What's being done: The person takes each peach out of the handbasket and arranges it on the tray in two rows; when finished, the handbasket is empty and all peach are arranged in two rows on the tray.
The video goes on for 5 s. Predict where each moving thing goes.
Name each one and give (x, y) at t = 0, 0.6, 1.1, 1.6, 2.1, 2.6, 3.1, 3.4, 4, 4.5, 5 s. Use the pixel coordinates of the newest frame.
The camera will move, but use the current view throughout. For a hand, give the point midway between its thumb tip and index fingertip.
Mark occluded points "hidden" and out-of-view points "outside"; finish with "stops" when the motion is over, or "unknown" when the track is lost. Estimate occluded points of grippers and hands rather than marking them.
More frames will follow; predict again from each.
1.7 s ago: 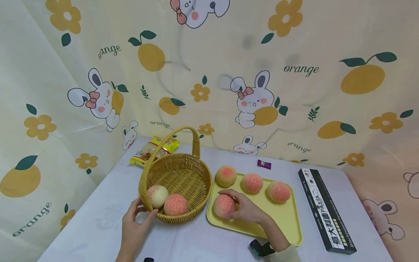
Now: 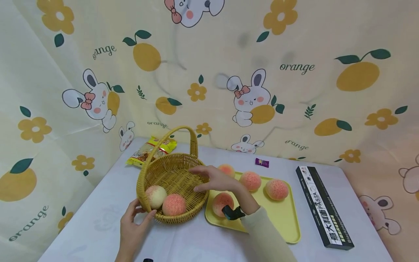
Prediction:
pink peach: (174, 206) (174, 206) (174, 205) (173, 206) (171, 206) (171, 206) (171, 205) (172, 192) (204, 181) (231, 182) (247, 193)
right hand: (195, 180) (177, 187) (176, 197) (174, 201) (173, 203) (173, 204) (172, 201) (173, 190) (205, 179) (232, 179) (249, 189)

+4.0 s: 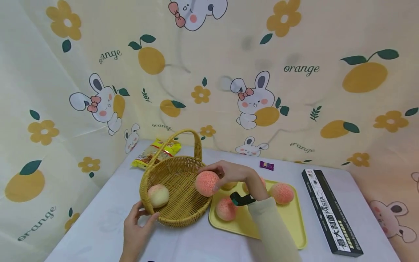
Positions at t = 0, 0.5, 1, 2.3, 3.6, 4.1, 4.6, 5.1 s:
pink peach: (208, 183) (234, 185) (251, 196) (257, 210) (257, 212) (257, 215) stops
right hand: (209, 181) (236, 182) (254, 192) (258, 207) (259, 208) (258, 211) (253, 201) (229, 191)

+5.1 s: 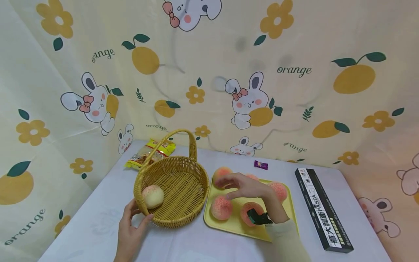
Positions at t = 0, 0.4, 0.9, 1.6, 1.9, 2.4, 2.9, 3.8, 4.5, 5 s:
pale yellow and pink peach: (153, 196) (153, 196) (153, 196) (153, 197) (153, 197) (155, 201) (156, 204) (214, 168) (273, 201) (282, 218)
right hand: (223, 191) (190, 187) (159, 185) (153, 186) (153, 187) (153, 197) (155, 200) (214, 165) (274, 197) (282, 213)

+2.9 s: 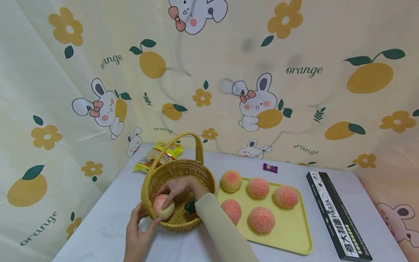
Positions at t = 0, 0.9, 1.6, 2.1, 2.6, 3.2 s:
pale yellow and pink peach: (164, 207) (221, 172) (284, 206) (293, 224) stops
right hand: (163, 203) (222, 169) (284, 202) (293, 219) (290, 219) (295, 199)

